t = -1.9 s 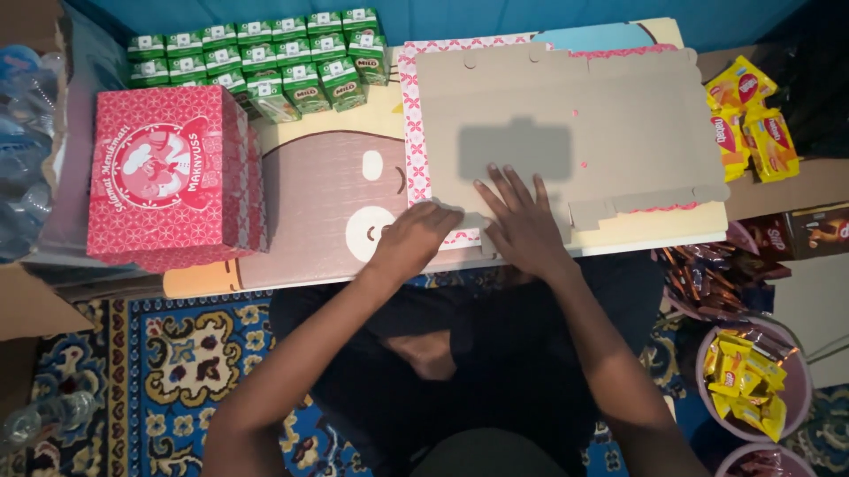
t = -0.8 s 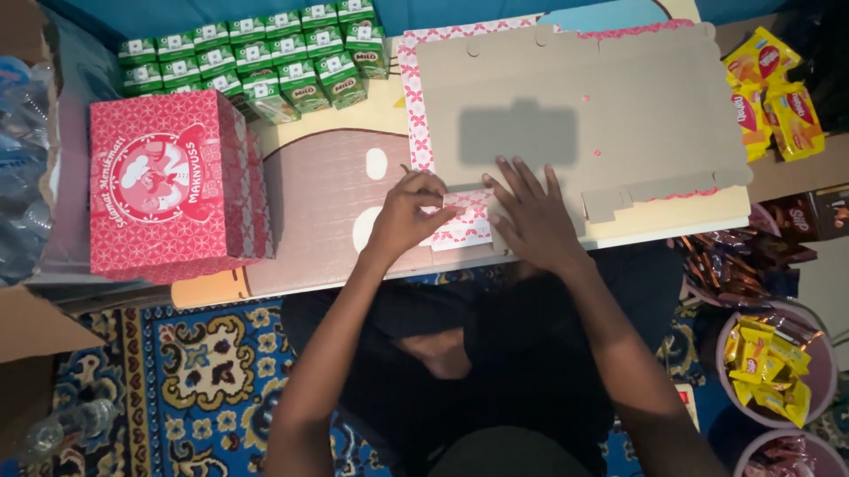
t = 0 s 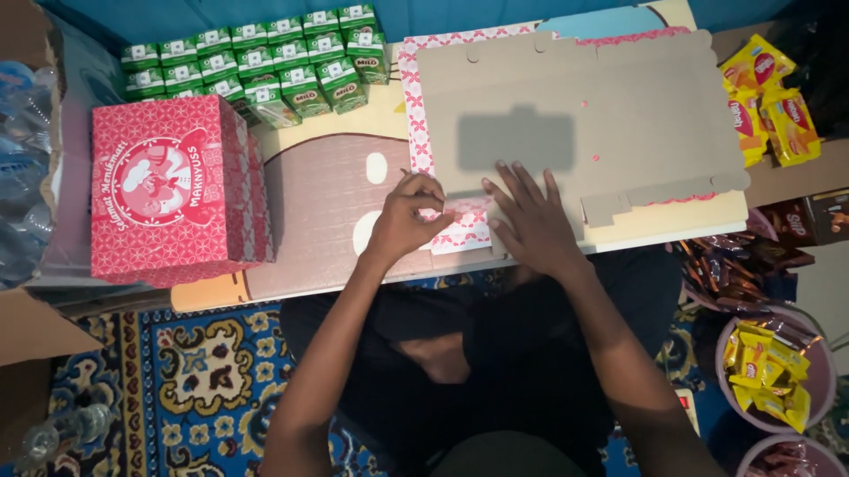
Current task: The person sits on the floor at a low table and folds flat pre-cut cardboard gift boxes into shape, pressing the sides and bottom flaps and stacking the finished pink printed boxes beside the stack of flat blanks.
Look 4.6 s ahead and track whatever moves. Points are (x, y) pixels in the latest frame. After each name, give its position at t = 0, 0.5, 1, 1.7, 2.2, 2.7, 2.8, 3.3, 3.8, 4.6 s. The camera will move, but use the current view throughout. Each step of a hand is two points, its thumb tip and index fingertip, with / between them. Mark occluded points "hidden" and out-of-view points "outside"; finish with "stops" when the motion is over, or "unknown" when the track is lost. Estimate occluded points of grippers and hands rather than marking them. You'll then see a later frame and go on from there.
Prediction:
left hand: (454, 220)/(444, 216) (451, 216)/(444, 212) (451, 215)/(443, 212) (452, 236)/(461, 196) (454, 234)/(461, 197) (456, 229)/(452, 206) (456, 228)/(452, 205) (456, 229)/(459, 200) (465, 241)/(464, 193) (462, 239)/(457, 199)
right hand: (493, 222)/(483, 183) (492, 220)/(484, 184) (490, 220)/(483, 184) (482, 235)/(468, 213) (483, 227)/(474, 211) (476, 215)/(488, 207) (480, 217)/(496, 211) (476, 219)/(483, 211) (480, 234)/(463, 210) (462, 217)/(459, 212)

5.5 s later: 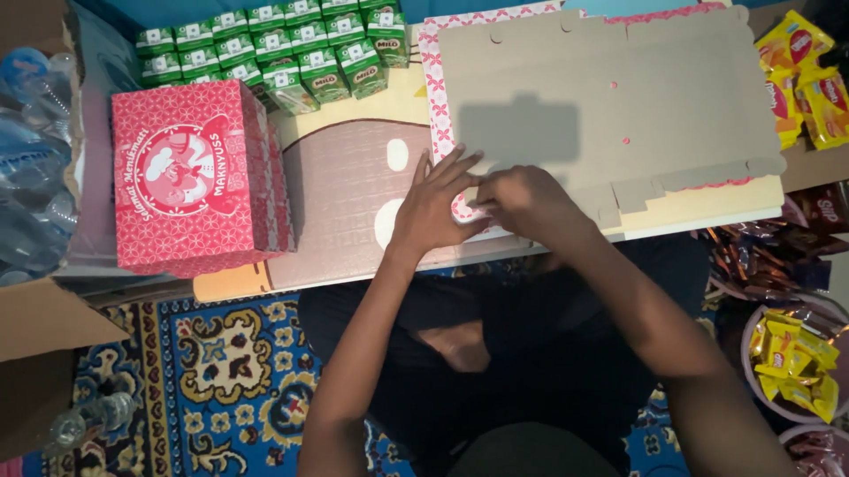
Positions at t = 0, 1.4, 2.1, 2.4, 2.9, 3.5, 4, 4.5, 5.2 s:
left hand: (489, 226)/(484, 183) (482, 204)/(474, 199) (483, 208)/(475, 201) (481, 203)/(470, 202) (479, 202)/(469, 201) (490, 227)/(486, 181) (489, 229)/(482, 185) (490, 229)/(483, 186) (506, 241)/(499, 201)
right hand: (496, 216)/(485, 207) (519, 195)/(528, 189) (503, 202)/(516, 192) (508, 199)/(524, 194) (506, 199)/(520, 193) (498, 214)/(501, 199) (491, 197)/(492, 191) (492, 195)/(493, 193) (576, 256)/(581, 202)

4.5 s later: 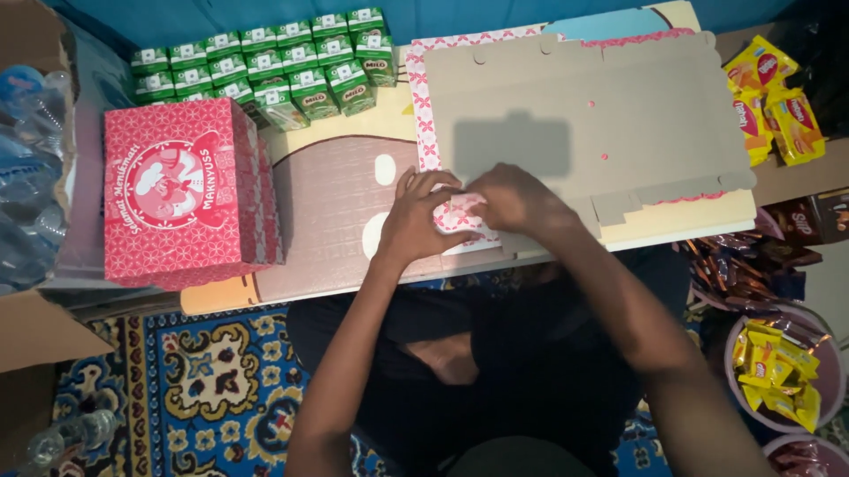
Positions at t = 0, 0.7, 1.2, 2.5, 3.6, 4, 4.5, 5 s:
left hand: (473, 241)/(465, 199) (487, 253)/(480, 213) (499, 267)/(479, 239) (520, 219)/(497, 220) (513, 162)/(515, 125) (504, 164)/(494, 120) stops
right hand: (474, 208)/(476, 206) (557, 267)/(560, 214) (571, 241)/(566, 212) (584, 223)/(586, 186) (584, 192)/(589, 151) (546, 207)/(541, 202) (530, 194)/(539, 190) (534, 191)/(538, 188)

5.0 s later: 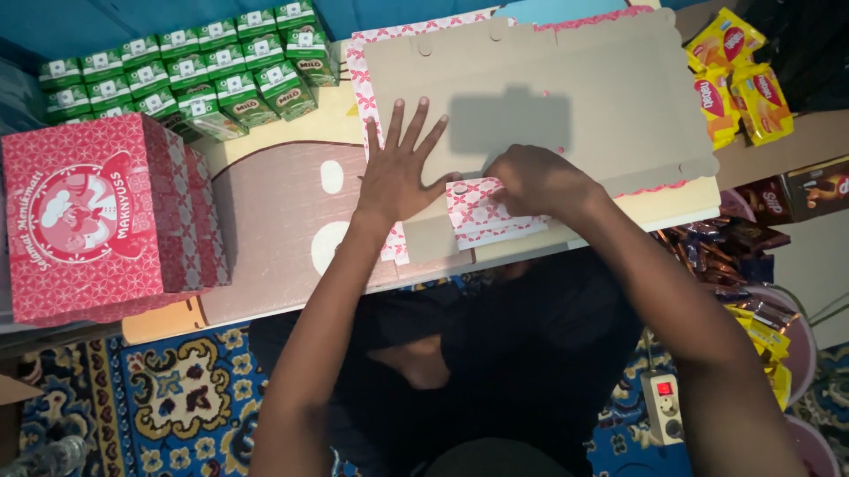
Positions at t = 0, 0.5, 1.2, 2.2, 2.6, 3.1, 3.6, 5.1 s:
right hand: (494, 199)/(498, 194) (549, 209)/(535, 192) (548, 192)/(542, 180) (511, 197)/(509, 192) (496, 213)/(500, 201) (475, 223)/(481, 208) (463, 225)/(469, 212) (537, 206)/(527, 189)

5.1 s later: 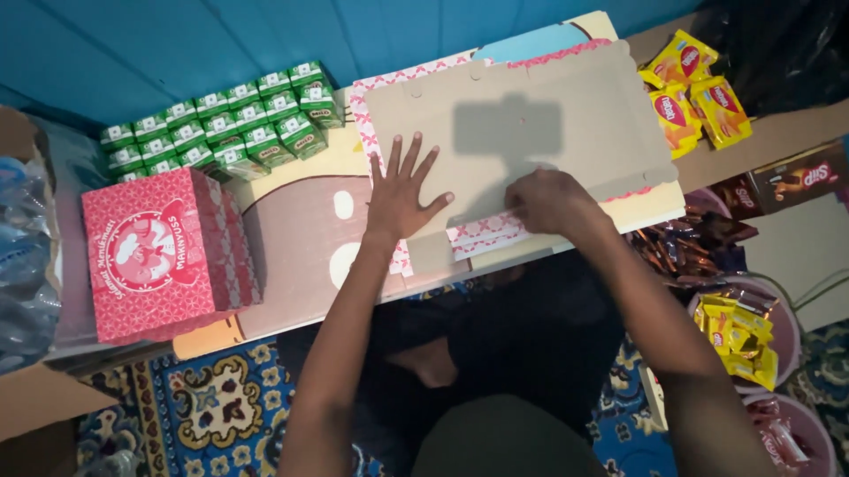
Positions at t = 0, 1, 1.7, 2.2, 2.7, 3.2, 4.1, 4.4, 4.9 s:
flat cardboard box blank: (521, 150) (518, 146) (509, 153) (460, 157) (410, 175) (412, 167) (401, 169) (423, 160) (474, 164)
clear glass mug: (111, 466) (111, 466) (111, 466) (111, 466) (111, 466) outside (136, 458) (192, 415) (321, 349)
left hand: (452, 195)/(436, 151) (453, 197)/(437, 149) (448, 199)/(438, 151) (391, 213)/(385, 200) (154, 458)/(167, 450) outside (103, 476)/outside (133, 472)/outside (260, 459)/(172, 430)
right hand: (526, 219)/(517, 205) (472, 222)/(477, 211) (462, 220)/(450, 212) (452, 241)/(439, 219) (452, 229)/(442, 215) (458, 217)/(452, 207) (450, 225)/(443, 206) (457, 231)/(451, 210) (460, 250)/(439, 221)

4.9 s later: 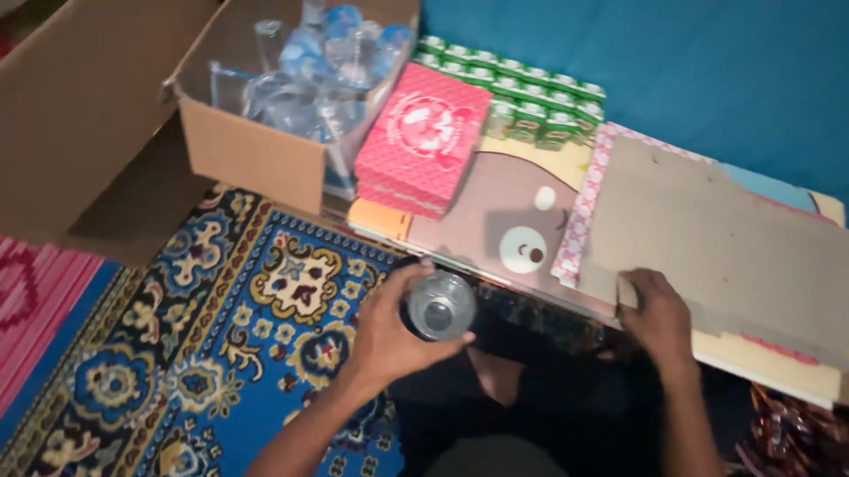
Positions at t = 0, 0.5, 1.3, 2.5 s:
flat cardboard box blank: (723, 252) (773, 267) (835, 271) (835, 271)
clear glass mug: (439, 306) (582, 436) (601, 476) (611, 474)
left hand: (460, 338)/(428, 272) (651, 471)/(686, 371) (666, 454)/(680, 444) outside/(756, 464)
right hand: (627, 310)/(625, 277) (624, 324)/(629, 290) (617, 326)/(632, 289) outside/(754, 450)

